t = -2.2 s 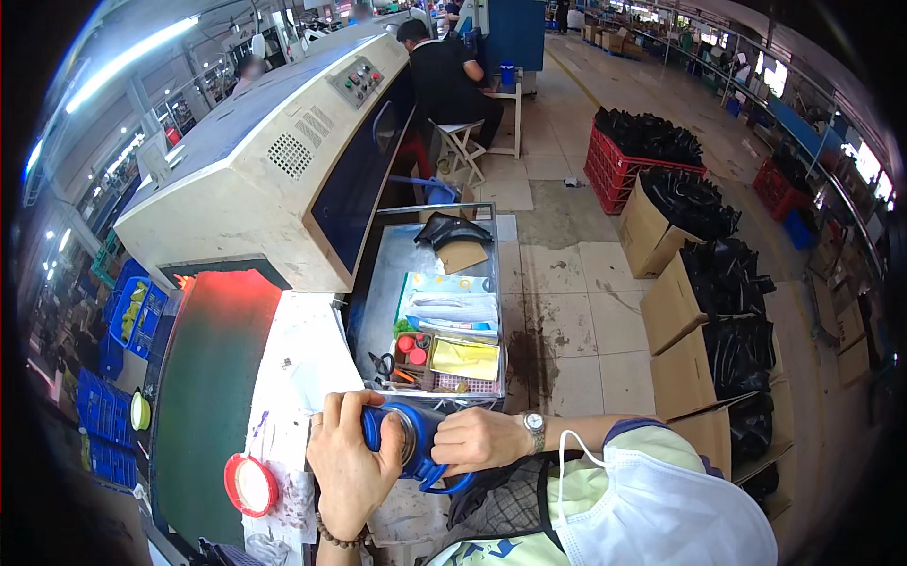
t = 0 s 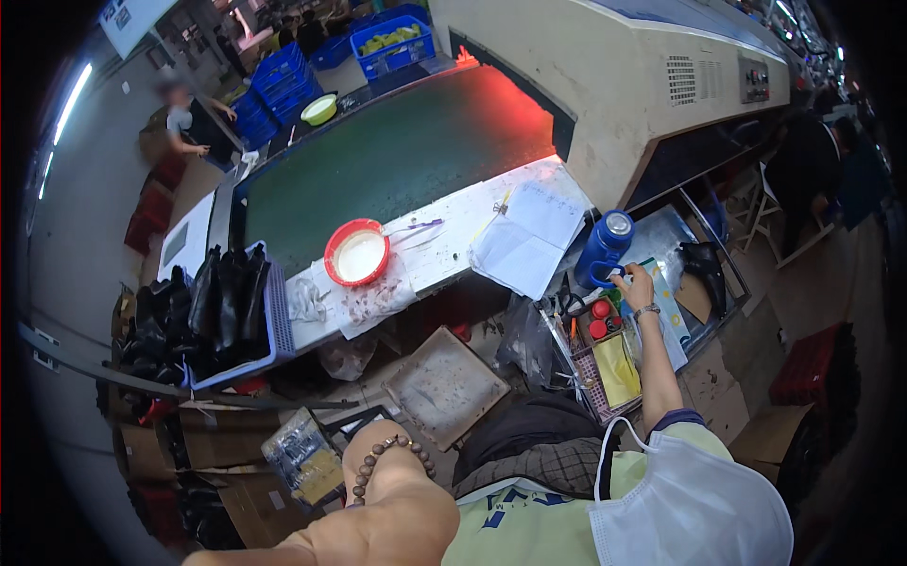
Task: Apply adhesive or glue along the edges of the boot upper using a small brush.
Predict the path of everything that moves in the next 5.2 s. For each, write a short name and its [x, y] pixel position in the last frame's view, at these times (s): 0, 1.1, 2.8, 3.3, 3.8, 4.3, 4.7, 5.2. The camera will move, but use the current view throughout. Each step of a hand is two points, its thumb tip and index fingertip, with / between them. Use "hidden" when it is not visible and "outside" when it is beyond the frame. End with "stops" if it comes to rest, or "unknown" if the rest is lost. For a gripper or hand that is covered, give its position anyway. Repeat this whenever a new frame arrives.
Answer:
blue thermos bottle: [604, 250] [581, 261] [581, 261] [581, 261] [581, 261] [581, 261] hidden hidden
stool with taped seat: [305, 457] [305, 457] [305, 457] [305, 457] [305, 457] [312, 455] [267, 458] [267, 458]
blue basket of boot uppers: [231, 314] [231, 314] [231, 314] [231, 314] [231, 314] [231, 314] [175, 336] [202, 335]
right hand: [613, 277]/[624, 271] [610, 467]/[614, 466] [572, 458]/[572, 457] [508, 453]/[512, 445] [471, 415]/[476, 403] [450, 372]/[455, 367] [240, 232]/[249, 232] [237, 267]/[245, 269]

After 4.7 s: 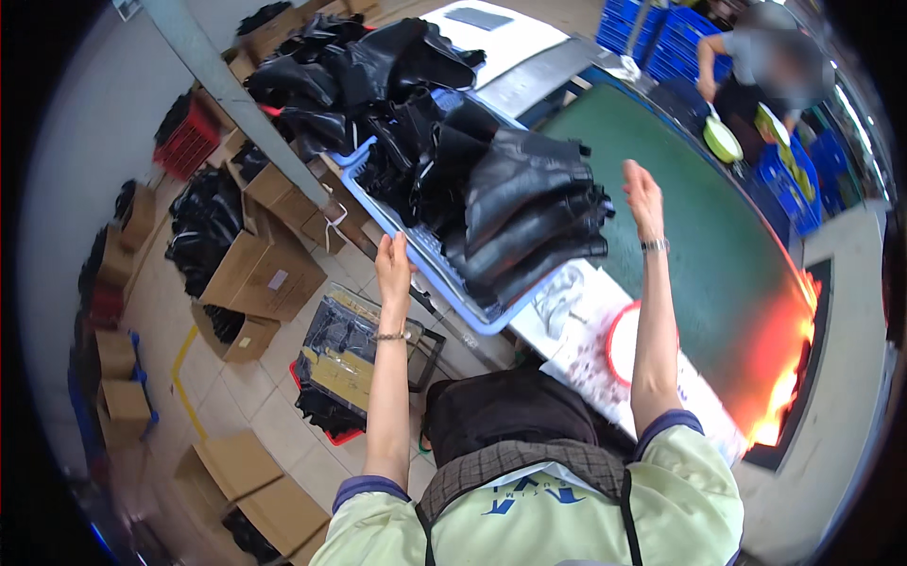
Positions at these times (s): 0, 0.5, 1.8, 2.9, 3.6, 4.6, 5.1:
blue basket of boot uppers: [475, 212] [480, 217] [358, 390] [352, 343] [346, 347] [388, 340] [388, 340]
blue basket of boot uppers: [368, 78] [368, 78] [368, 78] [379, 100] [417, 157] [430, 153] [430, 153]
left hand: [396, 237]/[397, 234] [387, 241]/[389, 237] [329, 445]/[329, 431] [294, 404]/[299, 400] [297, 399]/[302, 395] [437, 366]/[433, 369] [463, 352]/[458, 352]
right hand: [624, 169]/[619, 171] [571, 174]/[569, 183] [511, 377]/[526, 368] [353, 170]/[357, 157] [426, 256]/[431, 254] [679, 366]/[677, 369] [684, 360]/[675, 365]

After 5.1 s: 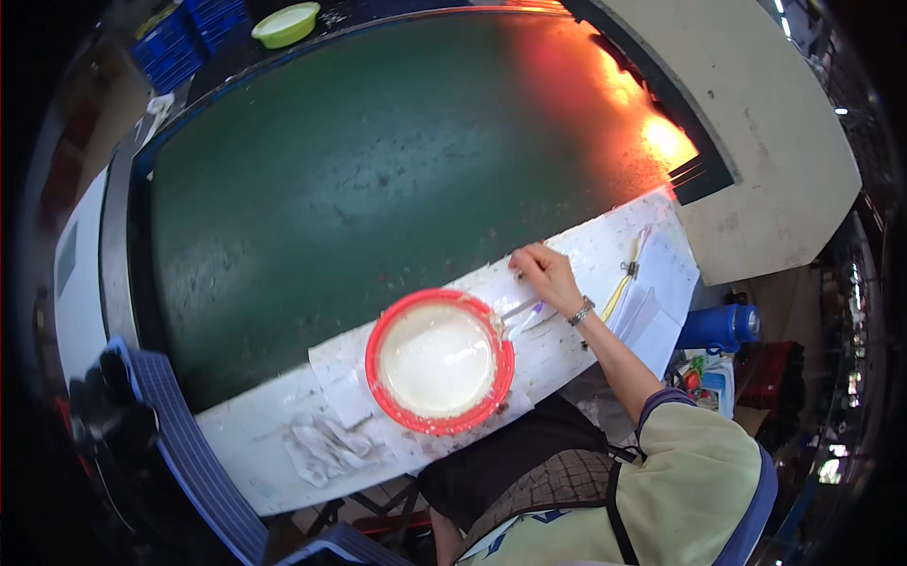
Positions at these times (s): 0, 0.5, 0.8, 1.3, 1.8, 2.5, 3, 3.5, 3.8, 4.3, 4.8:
white and purple toothbrush: [522, 311] [522, 311] [522, 311] [522, 311] [522, 311] [503, 297] [496, 298] [537, 299] [515, 326] [521, 339] [523, 388]
red bowl of glue: [439, 361] [439, 361] [439, 361] [439, 361] [439, 361] [439, 361] [437, 355] [471, 362] [478, 368] stops
black leather boot upper: hidden hidden hidden hidden hidden [139, 482] [212, 482] [360, 436] [342, 424] [397, 484] [482, 477]
left hand: [386, 468]/[386, 465] [446, 365]/[439, 360] [409, 359]/[403, 357] [395, 443]/[387, 442] [408, 481]/[403, 480] [175, 517]/[147, 505] [251, 528]/[226, 530] [371, 441]/[337, 428] [336, 406]/[287, 372] [377, 469]/[358, 452] [470, 453]/[451, 434]
right hand: [515, 255]/[515, 266] [555, 388]/[549, 384] [523, 388]/[527, 397] [509, 354]/[509, 352] [564, 395]/[560, 385] [511, 296]/[504, 279] [484, 330]/[484, 296] [530, 326]/[527, 292] [530, 325]/[525, 310] [531, 329]/[533, 321] [544, 373]/[540, 364]

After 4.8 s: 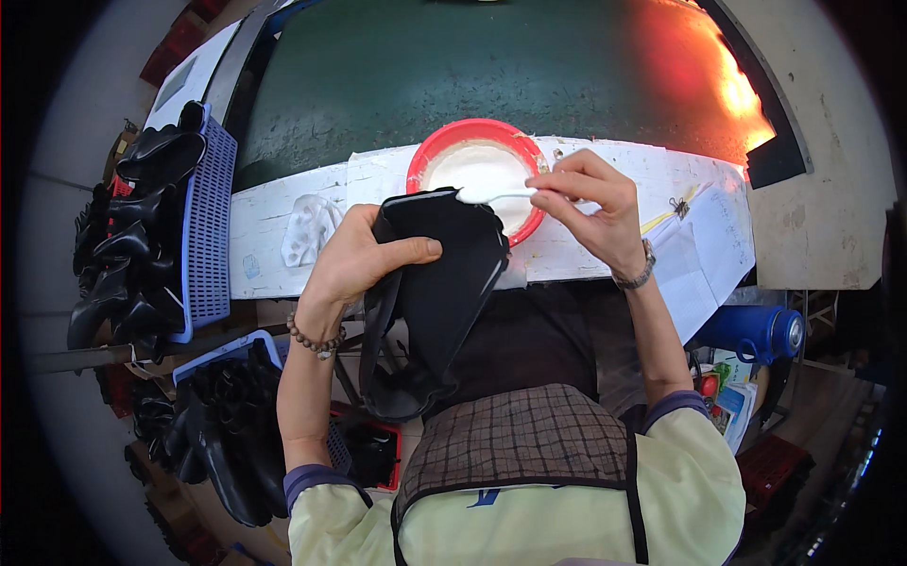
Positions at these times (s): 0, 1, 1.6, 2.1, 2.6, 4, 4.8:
white and purple toothbrush: [510, 194] [529, 189] [554, 187] [534, 181] [519, 185] [529, 178] [493, 152]
black leather boot upper: [432, 290] [354, 215] [329, 210] [430, 214] [397, 177] [348, 201] [405, 233]
left hand: [431, 243]/[426, 227] [367, 248]/[306, 185] [340, 269]/[294, 216] [398, 303]/[359, 244] [405, 272]/[322, 210] [314, 274]/[306, 250] [311, 272]/[347, 255]
right hand: [540, 199]/[536, 181] [536, 187]/[541, 185] [570, 203]/[571, 198] [545, 193]/[545, 180] [532, 184]/[532, 168] [540, 176]/[549, 176] [520, 152]/[518, 141]

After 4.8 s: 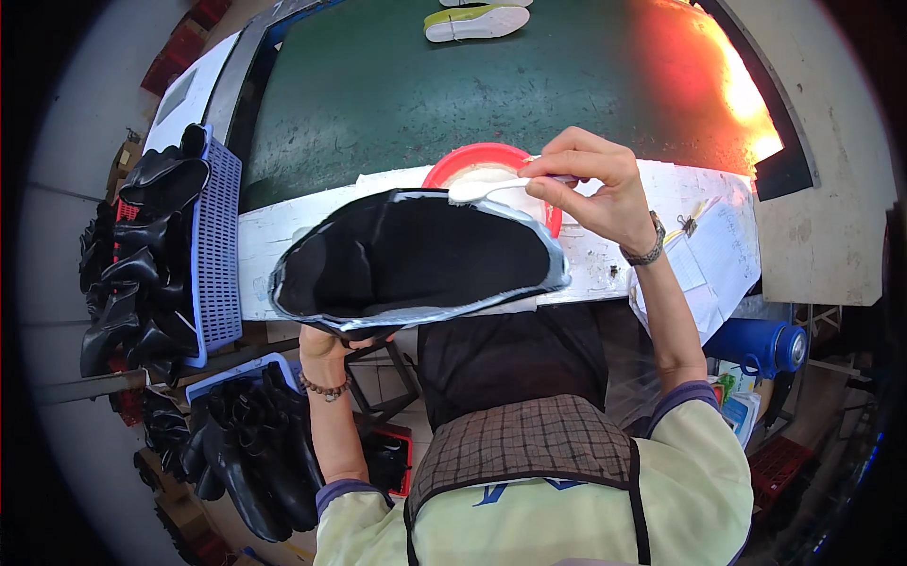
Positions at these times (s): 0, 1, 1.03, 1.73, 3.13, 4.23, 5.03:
white and purple toothbrush: [507, 185] [606, 144] [610, 153] [600, 153] [536, 202] [510, 187] [560, 195]
black leather boot upper: [418, 262] [399, 105] [414, 87] [491, 67] stops
black leather boot upper: hidden hidden hidden [176, 165] [352, 237] [355, 227] [346, 186]
left hand: [325, 300]/[360, 281] [380, 160]/[396, 154] [392, 132]/[409, 131] [197, 164]/[162, 160] [359, 223]/[310, 190] [357, 208]/[343, 196] [341, 259]/[319, 194]
right hand: [535, 186]/[533, 175] [600, 146]/[586, 148] [606, 160]/[594, 161] [599, 166]/[588, 163] [558, 208]/[559, 200] [537, 201]/[534, 190] [576, 207]/[578, 203]

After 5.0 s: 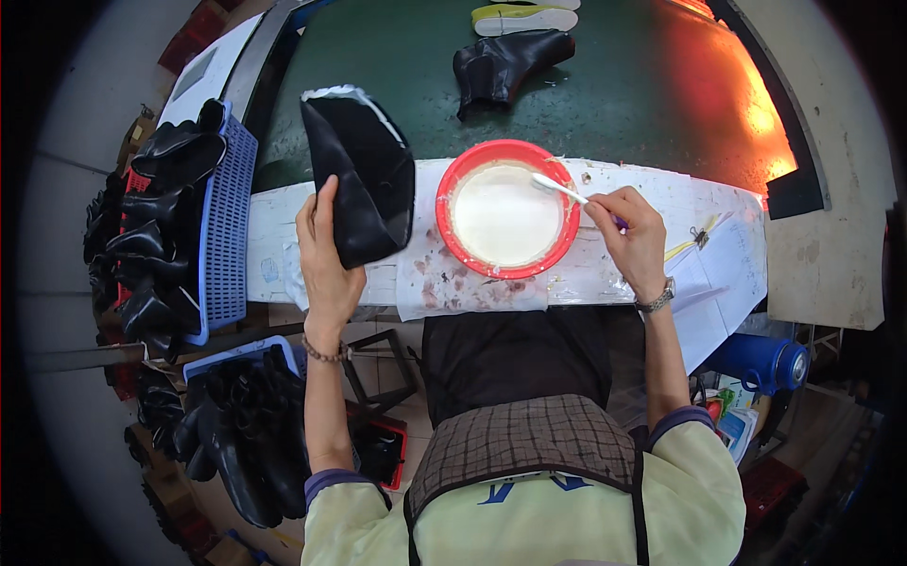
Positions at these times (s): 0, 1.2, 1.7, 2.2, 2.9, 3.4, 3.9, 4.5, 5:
white and purple toothbrush: [575, 197] [520, 242] [558, 183] [548, 189] [479, 196] [525, 169] [612, 163] [619, 173] [611, 165]
black leather boot upper: [361, 174] [439, 129] [395, 238] [424, 246] [516, 287] [479, 259] [388, 97] [454, 20] [439, 27]
left hand: [351, 247]/[334, 180] [412, 195]/[383, 153] [346, 284]/[339, 259] [365, 299]/[363, 252] [438, 329]/[469, 297] [400, 300]/[423, 263] [367, 169]/[381, 137] [439, 54]/[428, 18] [205, 140]/[183, 159]
right hand: [590, 209]/[592, 206] [546, 246]/[544, 231] [573, 191]/[574, 185] [573, 194]/[571, 181] [513, 184]/[504, 166] [553, 175]/[546, 156] [614, 177]/[602, 170] [615, 193]/[612, 180] [613, 189]/[613, 176]

